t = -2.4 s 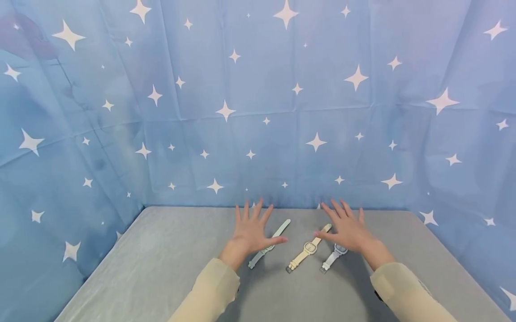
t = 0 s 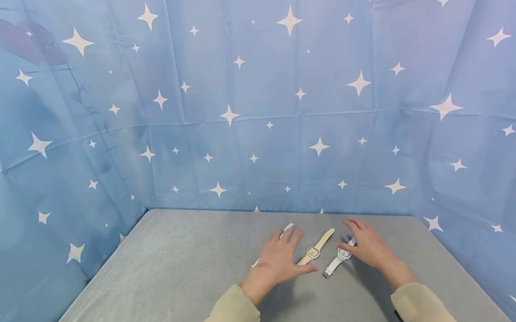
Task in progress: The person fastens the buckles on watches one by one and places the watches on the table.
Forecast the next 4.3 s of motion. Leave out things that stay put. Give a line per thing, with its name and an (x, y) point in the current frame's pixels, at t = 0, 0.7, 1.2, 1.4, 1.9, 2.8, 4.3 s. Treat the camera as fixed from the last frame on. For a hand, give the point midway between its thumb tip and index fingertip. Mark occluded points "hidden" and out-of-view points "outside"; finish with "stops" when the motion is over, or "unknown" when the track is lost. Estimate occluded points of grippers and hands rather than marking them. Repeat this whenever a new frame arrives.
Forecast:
left hand: (316, 249) (327, 253) (333, 257) (334, 259) (339, 264) (341, 270) (343, 278)
right hand: (346, 233) (352, 233) (355, 234) (356, 234) stops

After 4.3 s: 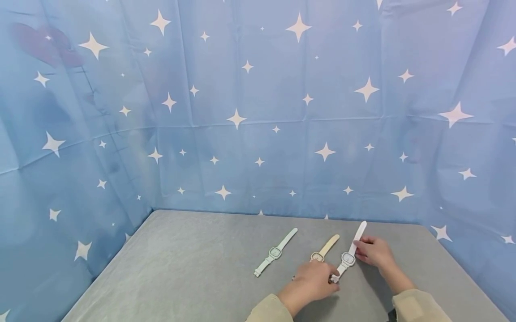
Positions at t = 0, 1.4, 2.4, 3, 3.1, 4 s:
white digital watch: (348, 259) (342, 253) (333, 246) (330, 243) (329, 243) (319, 243)
left hand: (348, 285) (341, 282) (339, 282) (335, 272) (334, 270) (323, 255)
right hand: (364, 243) (356, 235) (348, 228) (345, 224) (344, 224) (336, 225)

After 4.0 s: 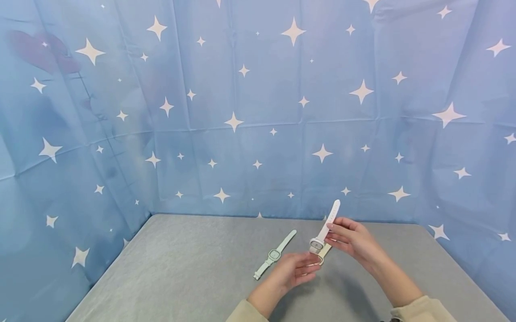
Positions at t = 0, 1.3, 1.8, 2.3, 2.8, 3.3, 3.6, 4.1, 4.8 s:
white digital watch: (317, 244) (310, 249) (310, 252) (311, 254) (311, 250) (310, 246) (309, 248) (308, 249) (306, 252)
left hand: (321, 256) (302, 243) (295, 240) (292, 240) (288, 238) (285, 236) (282, 235) stops
right hand: (334, 225) (326, 232) (326, 234) (330, 232) (330, 229) (329, 228) (328, 229) (324, 231) (321, 235)

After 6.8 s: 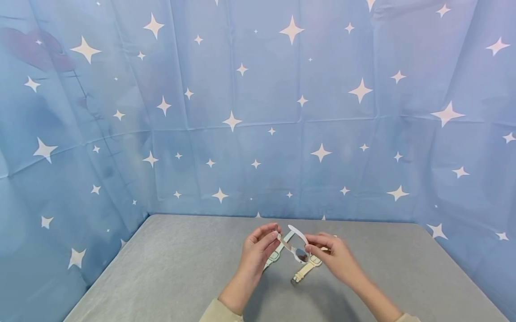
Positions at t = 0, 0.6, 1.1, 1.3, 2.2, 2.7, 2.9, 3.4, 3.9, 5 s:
white digital watch: (299, 250) (298, 249) (297, 250) (297, 250) (297, 254) (298, 255) (298, 255) (298, 255) (299, 259) (299, 261)
left hand: (284, 230) (286, 231) (288, 233) (289, 235) (292, 238) (294, 241) (295, 242) (292, 239) (295, 242) (296, 245)
right hand: (309, 243) (307, 245) (306, 247) (306, 248) (305, 249) (305, 251) (305, 251) (303, 248) (297, 245) (297, 249)

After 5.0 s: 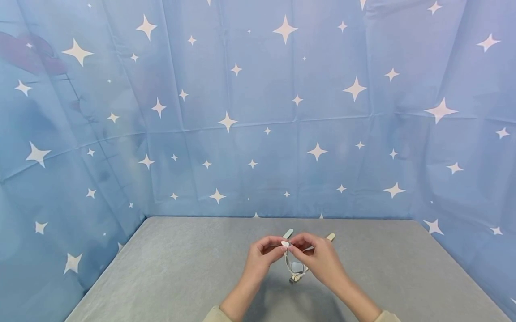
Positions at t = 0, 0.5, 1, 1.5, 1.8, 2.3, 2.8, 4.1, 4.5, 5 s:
white digital watch: (296, 260) (295, 260) (293, 259) (292, 258) (292, 258) (292, 258) (291, 259) (289, 264) (289, 266) (287, 268)
left hand: (293, 244) (288, 242) (286, 239) (283, 238) (282, 237) (283, 239) (287, 243) (292, 254) (293, 255) (296, 259)

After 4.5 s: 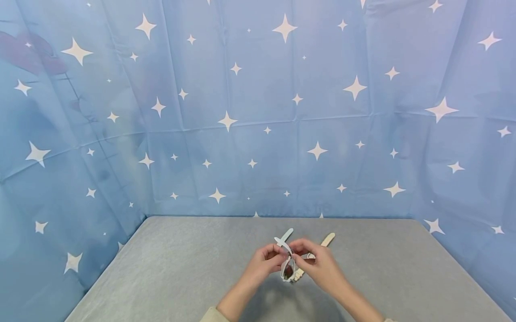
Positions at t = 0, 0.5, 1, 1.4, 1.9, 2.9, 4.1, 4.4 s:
white digital watch: (289, 266) (287, 267) (285, 269) (284, 271) (283, 271) stops

